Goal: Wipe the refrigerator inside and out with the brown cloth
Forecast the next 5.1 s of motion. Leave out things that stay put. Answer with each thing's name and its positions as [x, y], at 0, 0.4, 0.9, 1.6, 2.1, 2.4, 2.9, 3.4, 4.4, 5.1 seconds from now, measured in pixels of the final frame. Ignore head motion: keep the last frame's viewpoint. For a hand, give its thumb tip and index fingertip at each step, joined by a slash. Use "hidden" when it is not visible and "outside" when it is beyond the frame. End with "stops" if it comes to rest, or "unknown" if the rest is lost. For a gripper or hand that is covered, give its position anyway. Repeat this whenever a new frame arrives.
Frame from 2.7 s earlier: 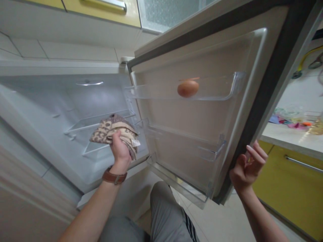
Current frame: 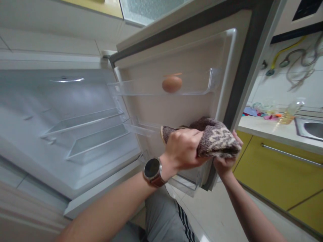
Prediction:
brown patterned cloth: [209, 138] [187, 135] [158, 122] [194, 132] [190, 134] [188, 132] [185, 130] [168, 126] hidden [193, 135]
left hand: [220, 149]/[201, 143] [193, 135]/[179, 141] [156, 120]/[152, 127] [202, 129]/[189, 135] [195, 132]/[185, 138] [191, 130]/[188, 134] [189, 128]/[186, 132] [169, 125]/[170, 126] unknown

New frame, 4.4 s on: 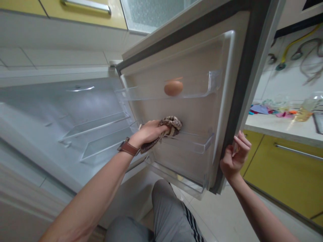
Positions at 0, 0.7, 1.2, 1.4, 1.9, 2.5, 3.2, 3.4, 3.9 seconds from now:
brown patterned cloth: hidden [197, 137] [183, 131] [167, 127] [157, 125] [200, 135] [165, 125] [159, 123] [151, 122]

